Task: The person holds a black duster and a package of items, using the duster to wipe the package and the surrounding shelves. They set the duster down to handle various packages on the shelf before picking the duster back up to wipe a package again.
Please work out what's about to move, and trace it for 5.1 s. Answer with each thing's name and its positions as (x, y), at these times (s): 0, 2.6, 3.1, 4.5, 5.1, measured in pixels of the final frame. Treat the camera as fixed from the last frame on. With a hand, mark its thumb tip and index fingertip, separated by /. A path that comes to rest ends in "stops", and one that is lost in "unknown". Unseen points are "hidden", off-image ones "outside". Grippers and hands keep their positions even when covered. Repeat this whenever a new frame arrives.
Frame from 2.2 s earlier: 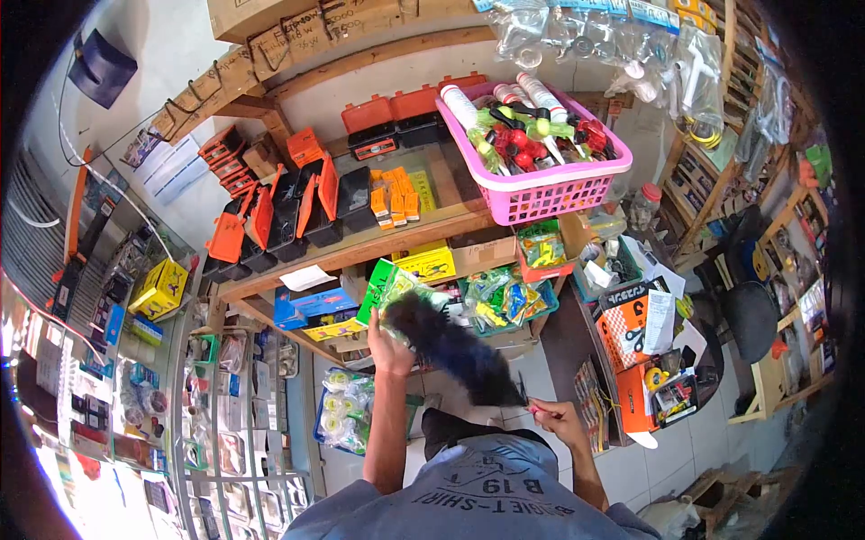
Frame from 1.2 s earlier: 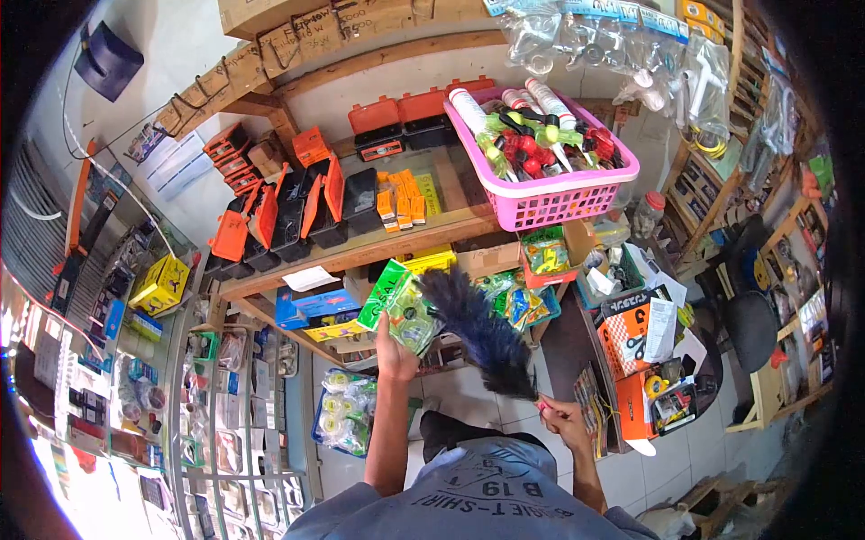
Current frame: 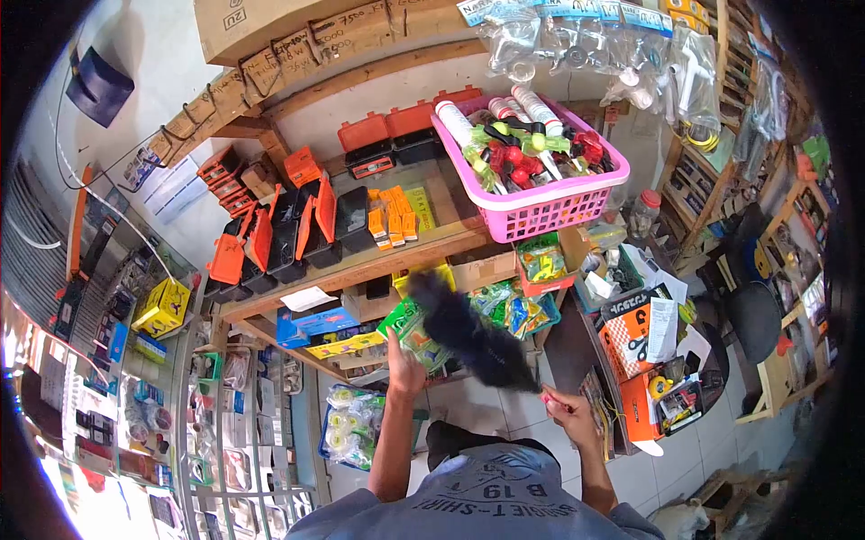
black feather duster: (474, 339) (457, 355) (459, 359) (451, 360) (474, 351)
green-labeled plastic packages: (416, 333) (393, 333) (390, 332) (390, 325) (414, 347)
left hand: (390, 329)/(415, 316) (367, 339)/(390, 322) (360, 339)/(386, 318) (407, 351)/(399, 328) (431, 372)/(423, 342)

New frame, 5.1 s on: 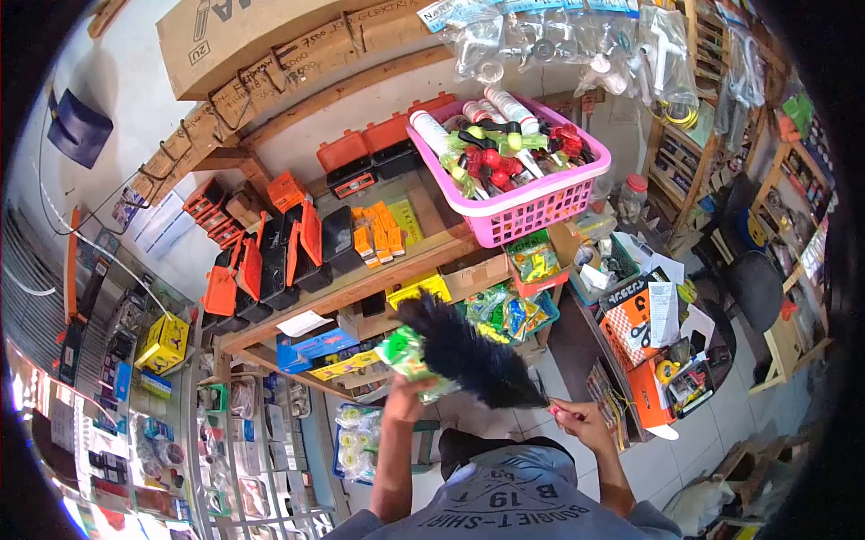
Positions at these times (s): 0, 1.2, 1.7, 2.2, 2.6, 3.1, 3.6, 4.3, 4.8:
black feather duster: (473, 359) (467, 387) (478, 389) (491, 384) (471, 376) (457, 379) (458, 394) (475, 414) (475, 404)
green-labeled plastic packages: (412, 362) (490, 436) (455, 425) (471, 425) (516, 422) (408, 384) (433, 355) (446, 367) (445, 353)
left hand: (432, 384)/(421, 355) (467, 435)/(479, 419) (440, 419)/(449, 393) (458, 414)/(466, 410) (501, 424)/(503, 399) (401, 372)/(410, 361) (397, 368)/(416, 350) (408, 389)/(423, 369) (411, 371)/(432, 356)
right hand: (557, 414)/(551, 400) (564, 415)/(554, 398) (578, 420)/(569, 404) (582, 424)/(574, 408) (553, 416)/(545, 401) (547, 416)/(539, 403) (543, 430)/(536, 418) (563, 440)/(554, 428) (565, 430)/(556, 422)

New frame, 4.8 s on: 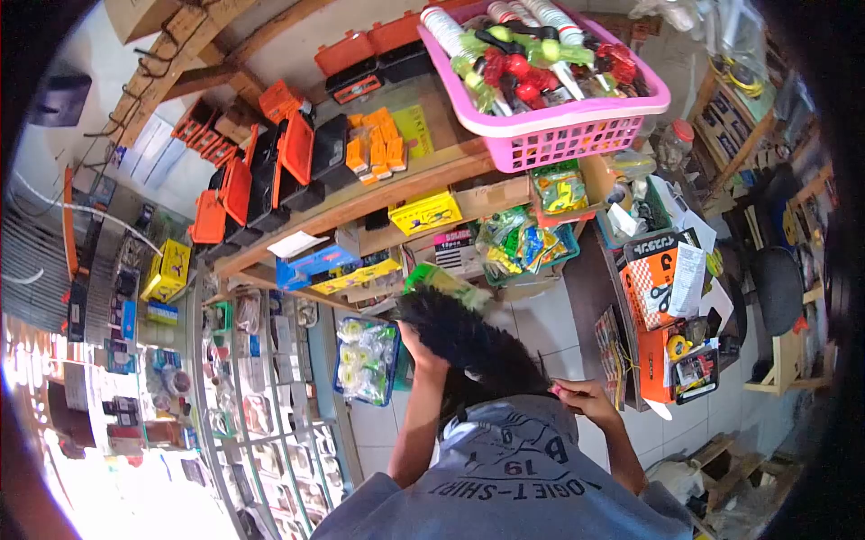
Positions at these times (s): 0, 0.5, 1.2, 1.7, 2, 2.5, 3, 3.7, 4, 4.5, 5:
black feather duster: (473, 344) (450, 320) (439, 328) (453, 306) (454, 298) (476, 291) (498, 294) (479, 313) (478, 315) (473, 316) (465, 328)
green-labeled plastic packages: (445, 289) (435, 274) (400, 266) (384, 285) (391, 290) (400, 287) (404, 280) (414, 309) (419, 322) (436, 343) (436, 361)
left hand: (405, 306)/(429, 291) (390, 297)/(407, 275) (363, 292)/(384, 271) (362, 296)/(379, 276) (361, 295)/(385, 275) (367, 293)/(389, 273) (370, 289)/(394, 268) (404, 307)/(420, 289) (403, 318)/(417, 289) (402, 332)/(417, 307) (417, 366)/(420, 349)
right hand: (563, 393)/(555, 381) (536, 380)/(530, 366) (531, 380)/(525, 364) (527, 381)/(522, 363) (528, 377)/(524, 360) (553, 375)/(548, 360) (573, 379)/(569, 361) stops

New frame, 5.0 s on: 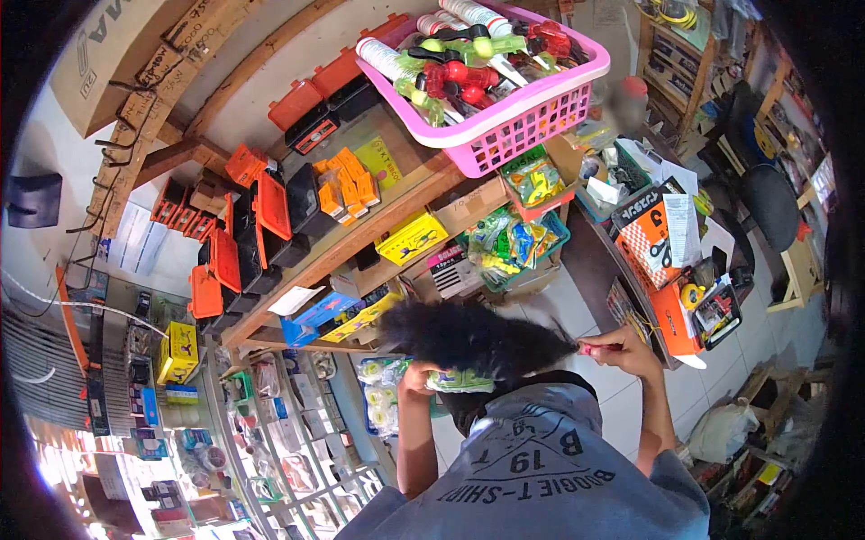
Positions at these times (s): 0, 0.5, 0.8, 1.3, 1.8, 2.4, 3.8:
black feather duster: (477, 339) (484, 332) (500, 312) (485, 343) (489, 334) (479, 281) (394, 362)
green-labeled plastic packages: (458, 379) (461, 376) (449, 346) (416, 325) (412, 331) (468, 346) (431, 308)
left hand: (441, 389)/(440, 371) (434, 363)/(444, 355) (424, 344)/(436, 328) (393, 338)/(413, 313) (388, 340)/(405, 314) (444, 343)/(462, 327) (456, 347)/(454, 330)
right hand: (592, 356)/(583, 341) (593, 356)/(582, 342) (599, 354)/(588, 342) (586, 365)/(576, 353) (591, 359)/(581, 346) (566, 360)/(564, 346) (518, 390)/(511, 384)

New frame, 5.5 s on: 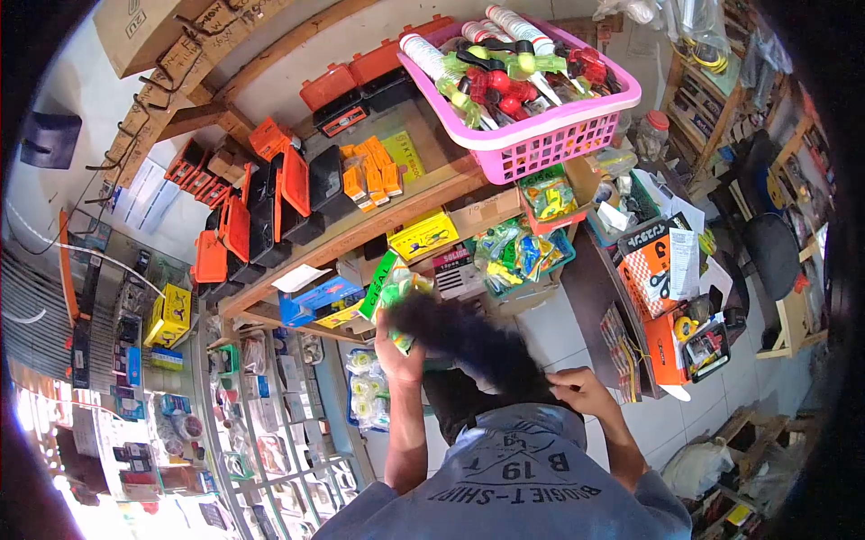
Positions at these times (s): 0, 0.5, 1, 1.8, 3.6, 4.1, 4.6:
black feather duster: (473, 344) (490, 330) (483, 322) (468, 313) (452, 377) (444, 342) (443, 373)
green-labeled plastic packages: (396, 293) (410, 294) (399, 297) (384, 302) (393, 325) (375, 331) (376, 312)
left hand: (387, 315)/(397, 301) (391, 305)/(408, 288) (384, 310)/(401, 293) (372, 319)/(388, 297) (403, 345)/(374, 338) (354, 348)/(371, 324) (347, 346)/(366, 317)
right hand: (553, 390)/(545, 375) (564, 386)/(559, 368) (555, 381)/(549, 367) (533, 383)/(528, 368) (529, 376)/(522, 370) (525, 369)/(517, 364) (527, 383)/(522, 378)

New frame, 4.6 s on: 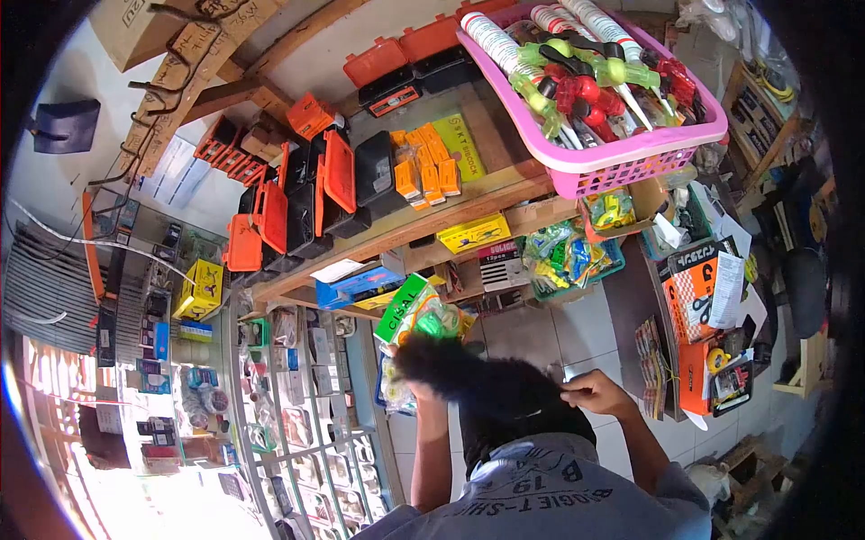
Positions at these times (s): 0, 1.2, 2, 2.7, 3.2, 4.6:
black feather duster: (482, 382) (487, 376) (500, 344) (490, 373) (489, 351) hidden
green-labeled plastic packages: (422, 317) (417, 308) (413, 320) (414, 323) (401, 340) (399, 367)
left hand: (389, 351)/(410, 321) (377, 336)/(410, 296) (382, 342)/(412, 315) (382, 348)/(408, 315) (380, 362)/(399, 331) (371, 382)/(392, 351)
right hand: (564, 402)/(559, 395) (571, 398)/(567, 392) (575, 393)/(570, 384) (574, 396)/(570, 389) (568, 400)/(565, 396) (654, 407)/(652, 417)

